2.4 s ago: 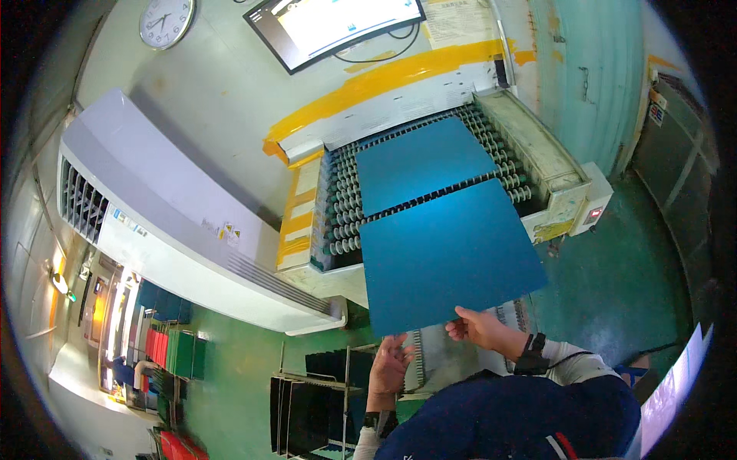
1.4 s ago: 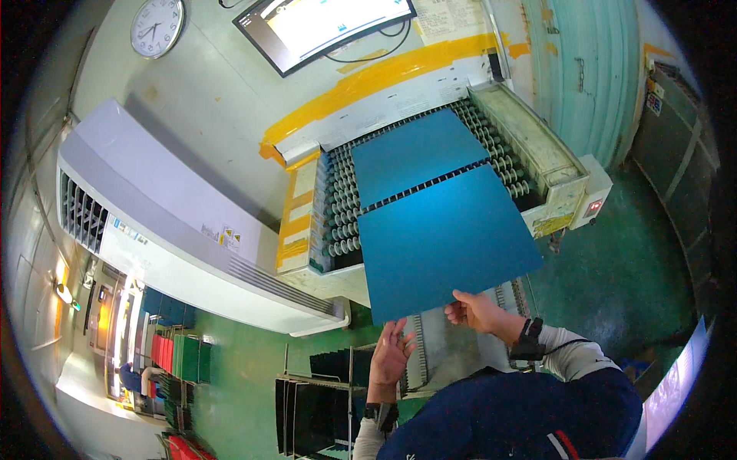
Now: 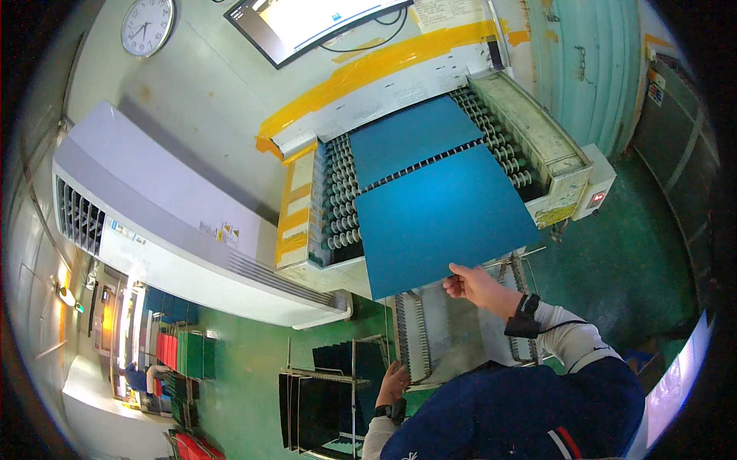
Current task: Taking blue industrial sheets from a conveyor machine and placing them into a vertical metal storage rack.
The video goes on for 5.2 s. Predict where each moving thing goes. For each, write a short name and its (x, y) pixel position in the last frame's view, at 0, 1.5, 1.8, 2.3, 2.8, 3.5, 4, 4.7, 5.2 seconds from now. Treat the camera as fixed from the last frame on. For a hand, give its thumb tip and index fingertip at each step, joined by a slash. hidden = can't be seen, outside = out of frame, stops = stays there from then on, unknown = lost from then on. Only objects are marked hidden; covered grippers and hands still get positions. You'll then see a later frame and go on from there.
blue sheet: (443, 221) (432, 207) (438, 209) (420, 185) stops
empty slotted metal rack: (461, 324) (460, 326) (462, 327) (456, 323) (462, 329) (461, 328) (463, 338) (457, 339) (456, 349)
left hand: (403, 369)/(396, 363) (410, 368)/(404, 363) (409, 376)/(403, 367) (403, 366)/(392, 353) (400, 361)/(387, 347) (400, 362)/(382, 347) (396, 373)/(382, 360) (405, 394)/(389, 389) (410, 395)/(392, 391)
right hand: (453, 265)/(450, 279) (443, 250)/(439, 263) (449, 255)/(444, 271) (515, 350)/(522, 362) (493, 372)/(494, 383) (493, 385)/(494, 384) (491, 389)/(493, 392) (482, 299)/(484, 300) (475, 285)/(478, 285)

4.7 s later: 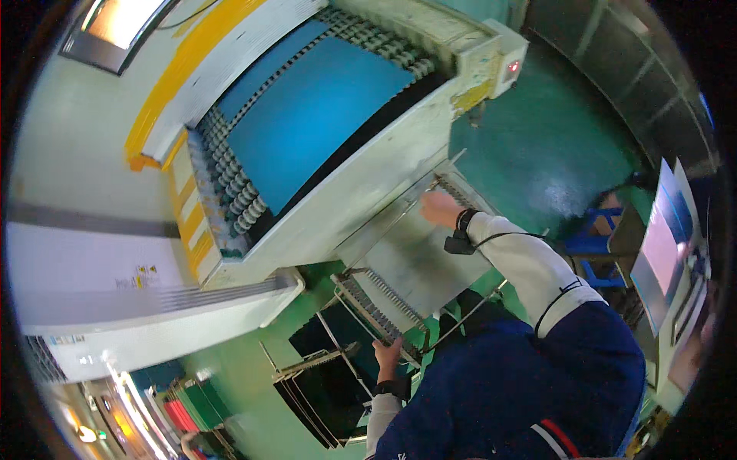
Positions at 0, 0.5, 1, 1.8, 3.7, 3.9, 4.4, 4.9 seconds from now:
empty slotted metal rack: (420, 262) (433, 272) (442, 269) (422, 253) (521, 317) (517, 325) (521, 341) (518, 388)
left hand: (399, 339)/(381, 341) (405, 339)/(385, 342) (406, 337)/(385, 341) (371, 308)/(376, 311) (511, 263)/(511, 257) (529, 251)/(523, 255) (561, 273)/(551, 278) (568, 372)/(566, 369)
right hand: (427, 211)/(430, 211) (413, 201)/(416, 199) (409, 199)/(413, 195) (478, 209)/(484, 201) (523, 416)/(518, 412) (500, 429)/(497, 423) (487, 447)/(481, 436) outside

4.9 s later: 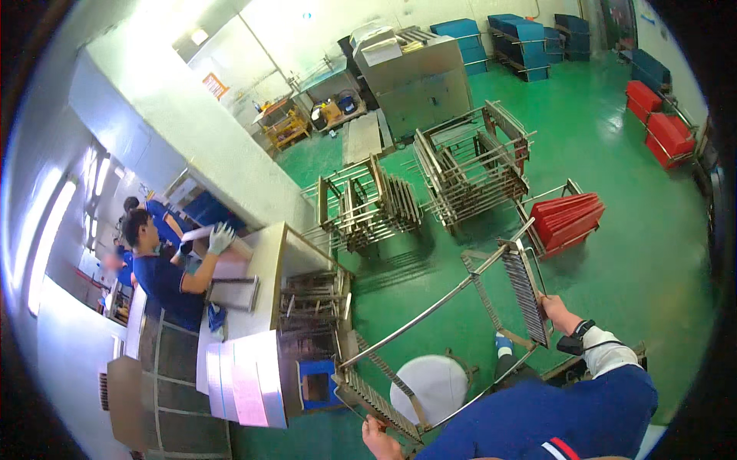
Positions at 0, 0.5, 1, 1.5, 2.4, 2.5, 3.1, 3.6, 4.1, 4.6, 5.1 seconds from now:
empty slotted metal rack: (443, 343) (497, 290) (503, 247) (474, 167) (468, 172) (470, 175) (470, 154) (486, 158) (486, 158) (486, 158) hidden
left hand: (373, 421)/(376, 415) (425, 312)/(425, 319) (431, 241)/(429, 245) (410, 157)/(410, 158) (426, 160)/(425, 161) (427, 168)/(423, 169) (424, 170)/(423, 170) (417, 177)/(417, 174) (459, 173)/(458, 172) (490, 187)/(488, 189) (545, 220)/(544, 221)
right hand: (539, 294)/(536, 306) (586, 265)/(581, 274) (583, 230)/(579, 240) (540, 134)/(535, 140) (507, 125)/(510, 131) (507, 126)/(511, 132) (516, 122)/(521, 125) (523, 264)/(521, 273) (519, 243)/(516, 250) (507, 341)/(503, 343) (479, 332)/(473, 332)

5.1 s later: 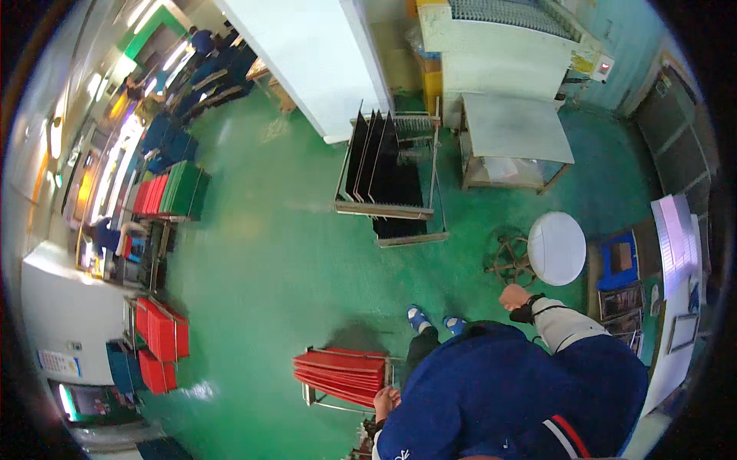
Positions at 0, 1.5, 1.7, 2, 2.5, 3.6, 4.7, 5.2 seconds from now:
metal rack holding dark sheets: (389, 167) (389, 167) (388, 167) (388, 165) (397, 172) (509, 115) (524, 110) (524, 110)
left hand: (387, 390)/(388, 390) (394, 231)/(388, 233) (383, 227)/(385, 232) (385, 236)/(386, 241) (385, 251)/(381, 247) (464, 111)/(461, 110) (433, 209)/(433, 212) (423, 203)/(412, 202)
right hand: (498, 303)/(503, 304) (453, 159)/(458, 163) (432, 138)/(436, 141) (412, 120)/(418, 115) (424, 126)/(433, 134) (569, 140)/(567, 148) (519, 191)/(523, 196) (497, 227)/(499, 233)

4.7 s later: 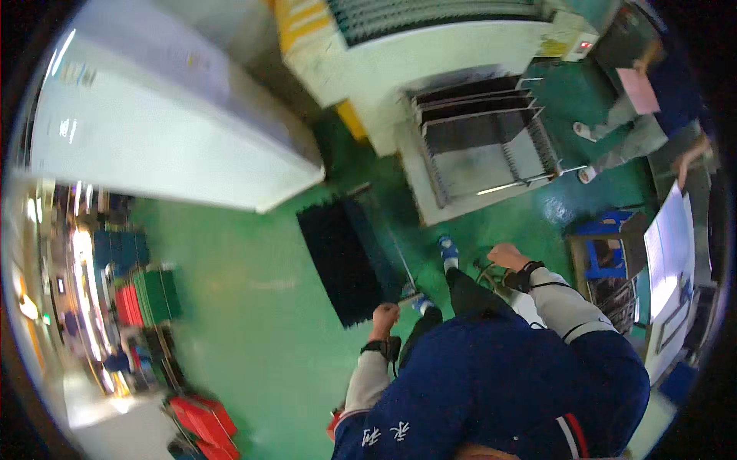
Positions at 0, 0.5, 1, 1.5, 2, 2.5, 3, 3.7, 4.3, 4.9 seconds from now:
blue sheet: hidden hidden (346, 252) (327, 267) (274, 299) (344, 205) (470, 40) outside outside outside
left hand: (396, 308)/(397, 308) (384, 294)/(372, 291) (377, 267)/(376, 270) (333, 301)/(333, 304) (294, 375)/(290, 366) (306, 314)/(307, 307) (344, 254)/(353, 252) (380, 286)/(381, 280) (400, 265)/(401, 261) (385, 274)/(390, 278)
right hand: (489, 260)/(495, 261) (470, 311)/(473, 312) (489, 313)/(490, 316) (461, 294)/(466, 293) (386, 236)/(383, 238) (460, 188)/(448, 185) (525, 79)/(511, 74) (457, 9)/(452, 14) (432, 19)/(434, 6) (422, 10)/outside

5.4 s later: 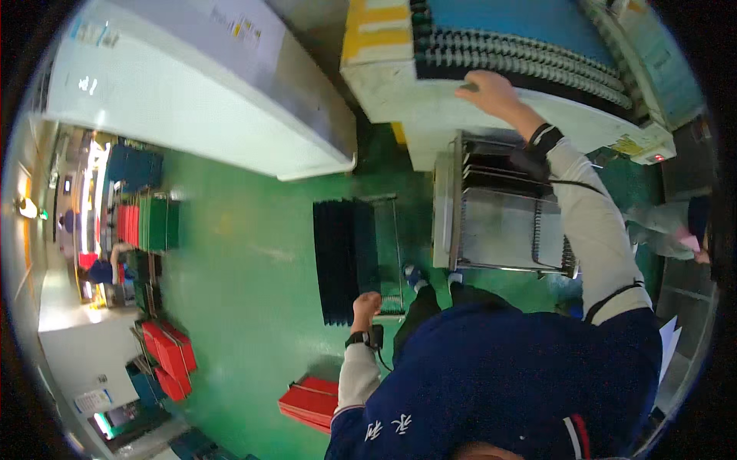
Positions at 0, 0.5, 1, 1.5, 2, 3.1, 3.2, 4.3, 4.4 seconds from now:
blue sheet: hidden hidden (351, 255) (352, 253) (311, 251) (632, 172) (640, 181) (546, 95) (545, 93)
left hand: (379, 297)/(380, 300) (369, 287)/(363, 282) (379, 273)/(372, 269) (370, 283)/(367, 285) (269, 300)/(269, 298) (542, 127)/(542, 118) (541, 126)/(538, 108) (404, 242)/(407, 251) (403, 247)/(405, 255)
right hand: (459, 92)/(472, 85) (451, 105)/(467, 82) (453, 104)/(472, 87) (448, 107)/(464, 89) (440, 103)/(451, 83) (644, 248)/(638, 233) (646, 250)/(640, 234) (558, 153)/(552, 153) (558, 149)/(552, 150)

